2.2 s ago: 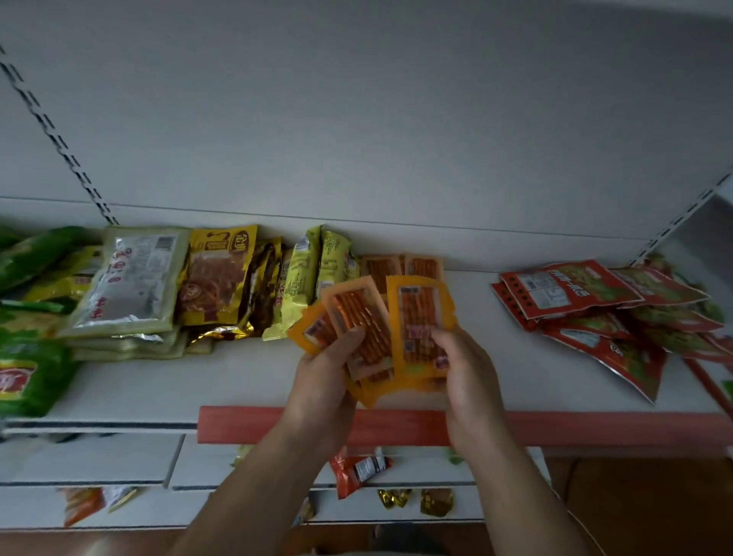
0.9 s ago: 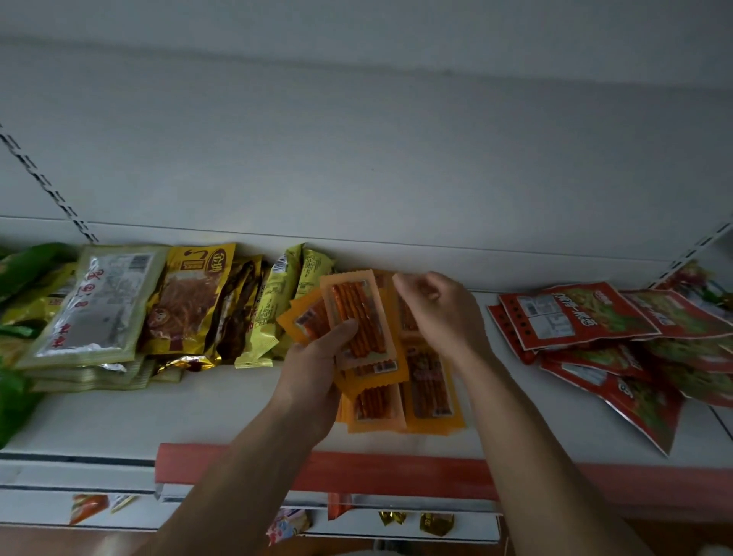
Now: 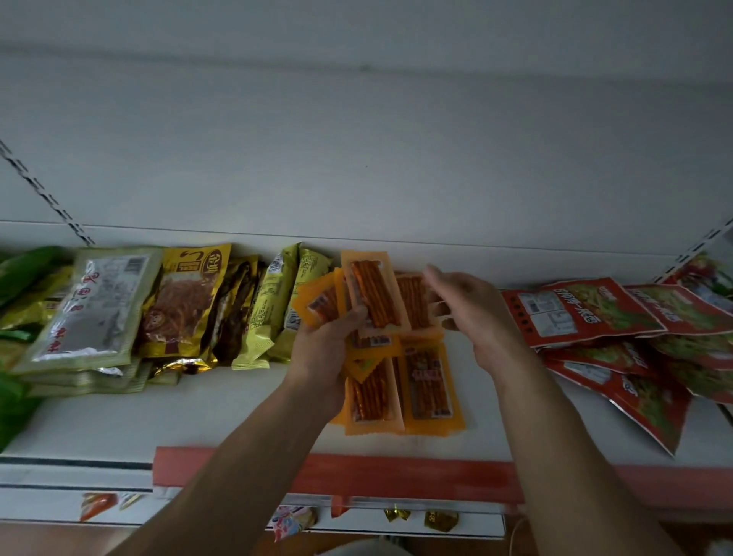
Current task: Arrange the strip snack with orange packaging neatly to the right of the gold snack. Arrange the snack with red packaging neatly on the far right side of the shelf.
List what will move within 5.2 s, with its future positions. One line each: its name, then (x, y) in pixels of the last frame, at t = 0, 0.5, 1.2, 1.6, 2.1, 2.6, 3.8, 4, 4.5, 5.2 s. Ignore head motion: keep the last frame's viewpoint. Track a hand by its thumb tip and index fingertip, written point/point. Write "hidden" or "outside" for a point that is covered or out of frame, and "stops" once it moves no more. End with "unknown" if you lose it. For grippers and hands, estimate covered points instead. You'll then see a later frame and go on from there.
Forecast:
pale orange strip snack packet: (374, 292) (416, 295) stops
orange strip snack packet: (366, 321) (360, 314) (438, 371) (425, 377) stops
orange strip snack packet: hidden hidden (337, 343) (345, 367) (378, 380) (370, 388) stops
orange strip snack packet: (325, 310) (317, 312) (333, 336) (329, 336) (305, 339) (342, 333) (372, 300) stops
bunch of red snack packets: (578, 312) (578, 312) (578, 312) (578, 312) (578, 312) (578, 312) (578, 312) (578, 312) (578, 312) (605, 320)
left hand: (364, 309)/(369, 294) (356, 310)/(359, 297) (348, 336)/(355, 323) (357, 364)/(361, 341) (291, 347)/(302, 335) (322, 331)/(346, 330) (363, 338)/(372, 312) (414, 342)/(422, 317) (600, 376)/(596, 329) (581, 356)/(568, 300)
right hand: (423, 271)/(421, 285) (422, 289)/(429, 291) (437, 350)/(447, 346) (385, 341)/(396, 340) (396, 355)/(397, 360) (352, 339)/(355, 341) (403, 283)/(409, 288) (474, 302)/(478, 297) (666, 316)/(698, 295) (659, 352)/(673, 326)

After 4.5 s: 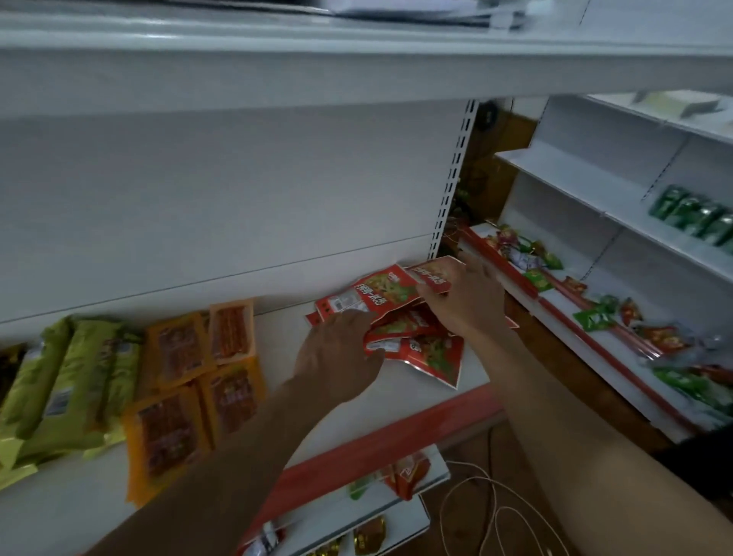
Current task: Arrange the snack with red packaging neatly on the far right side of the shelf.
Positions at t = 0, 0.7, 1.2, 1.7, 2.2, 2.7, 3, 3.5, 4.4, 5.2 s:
bunch of red snack packets: (369, 297) (389, 298) (350, 269) (309, 282) (290, 299) (273, 288) (313, 286) (342, 302) (322, 331) (316, 321)
red snack packet: (435, 275) (435, 275) (409, 292) (410, 275) (382, 315) (389, 277) (370, 283) (363, 298) (331, 321) hidden
red snack packet: hidden hidden hidden hidden hidden hidden hidden (457, 310) (424, 314) (346, 315)
left hand: (382, 345)/(374, 307) (382, 333)/(361, 290) (367, 293)/(350, 288) (322, 292)/(310, 282) (293, 304)/(279, 295) (280, 293)/(267, 288) (319, 290)/(322, 290) (370, 309)/(353, 296) (331, 331)/(330, 327) (326, 302)/(337, 293)
right hand: (419, 281)/(439, 259) (434, 309)/(440, 287) (430, 316)/(427, 295) (419, 276)/(420, 264) (400, 304)/(402, 297) (407, 257)/(414, 232) (384, 255)/(381, 243) (371, 259)/(369, 249) (413, 327)/(403, 301) (347, 280)/(351, 289)

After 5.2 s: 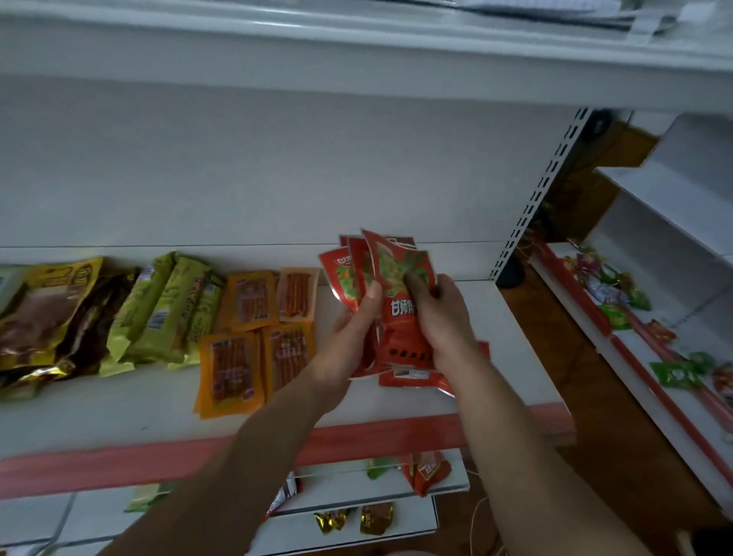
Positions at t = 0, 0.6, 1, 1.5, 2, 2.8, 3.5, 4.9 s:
bunch of red snack packets: (372, 300) (351, 295) (323, 287) (325, 286) (328, 272) (393, 290) (341, 293) (386, 286)
red snack packet: (402, 300) (353, 299) (330, 285) (335, 283) (344, 266) hidden hidden hidden
red snack packet: hidden hidden (396, 302) (414, 297) (423, 278) (406, 283) (348, 294) hidden
red snack packet: (428, 337) (428, 337) (428, 337) (428, 337) (428, 337) (424, 334) (422, 331) (398, 286)
left hand: (386, 284)/(398, 278) (354, 301)/(342, 280) (333, 286)/(324, 285) (332, 284)/(325, 283) (352, 271)/(324, 271) (432, 298)/(403, 279) (341, 287)/(328, 290) (417, 291)/(394, 272)
right hand: (409, 268)/(410, 278) (372, 261)/(391, 260) (397, 273)/(409, 264) (428, 285)/(442, 262) (465, 271)/(453, 250) (429, 250)/(426, 256) (426, 325)/(439, 310) (394, 261)/(422, 243)

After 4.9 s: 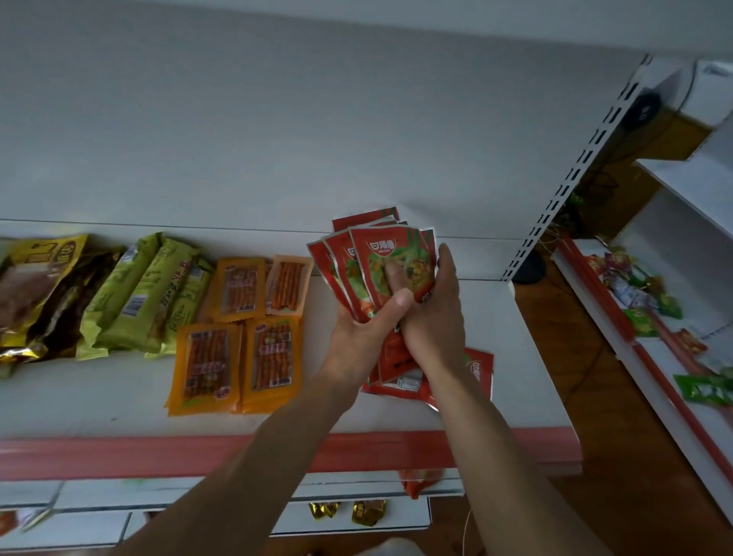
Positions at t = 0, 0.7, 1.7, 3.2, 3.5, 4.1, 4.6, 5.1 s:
bunch of red snack packets: (378, 287) (401, 281) (380, 266) (361, 298) (361, 297) (386, 300) (431, 306) (436, 308)
red snack packet: (394, 287) (409, 281) (384, 270) (361, 306) (359, 305) hidden hidden hidden
red snack packet: (433, 377) (433, 377) (436, 362) (477, 364) (470, 329) (404, 318) (457, 324) (467, 323)
left hand: (411, 297)/(391, 270) (394, 321)/(361, 261) (398, 298)/(370, 264) (387, 316)/(358, 287) (385, 313)/(356, 284) (379, 295)/(378, 290) (441, 334)/(416, 289) (436, 327)/(411, 280)
right hand: (387, 261)/(424, 239) (393, 281)/(425, 259) (398, 377)/(412, 325) (459, 347)/(451, 338) (479, 302)/(484, 306) (401, 299)/(434, 272) (449, 307)/(456, 301) (444, 306)/(468, 280)

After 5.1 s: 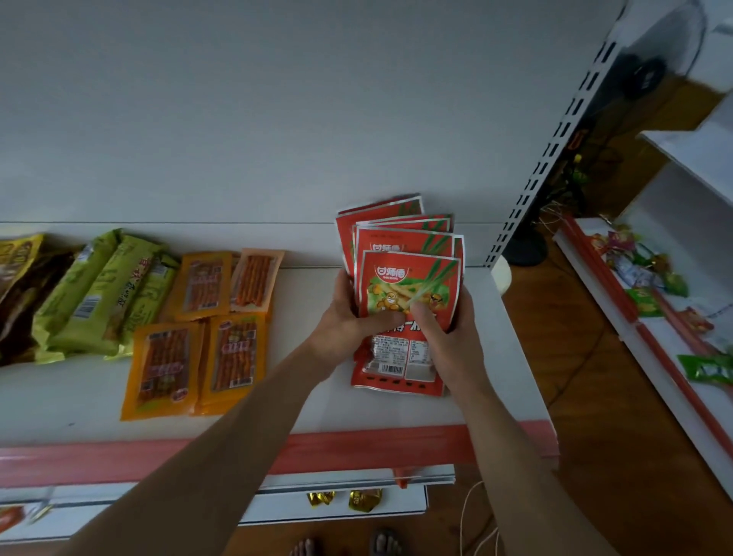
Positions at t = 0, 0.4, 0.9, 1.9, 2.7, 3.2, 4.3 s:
bunch of red snack packets: (402, 300) (396, 311) (373, 314) (380, 317) stops
red snack packet: (407, 322) (398, 347) (373, 350) (378, 355) stops
left hand: (402, 321)/(379, 272) (401, 302)/(370, 264) (370, 302)/(345, 268) (364, 268)/(339, 243) (402, 376)/(354, 294) (391, 346)/(335, 285) (329, 251)/(362, 250)
right hand: (406, 299)/(434, 270) (406, 299)/(427, 270) (387, 291)/(404, 269) (410, 286)/(407, 275) (392, 322)/(411, 289) (396, 314)/(415, 286) (426, 258)/(411, 256)

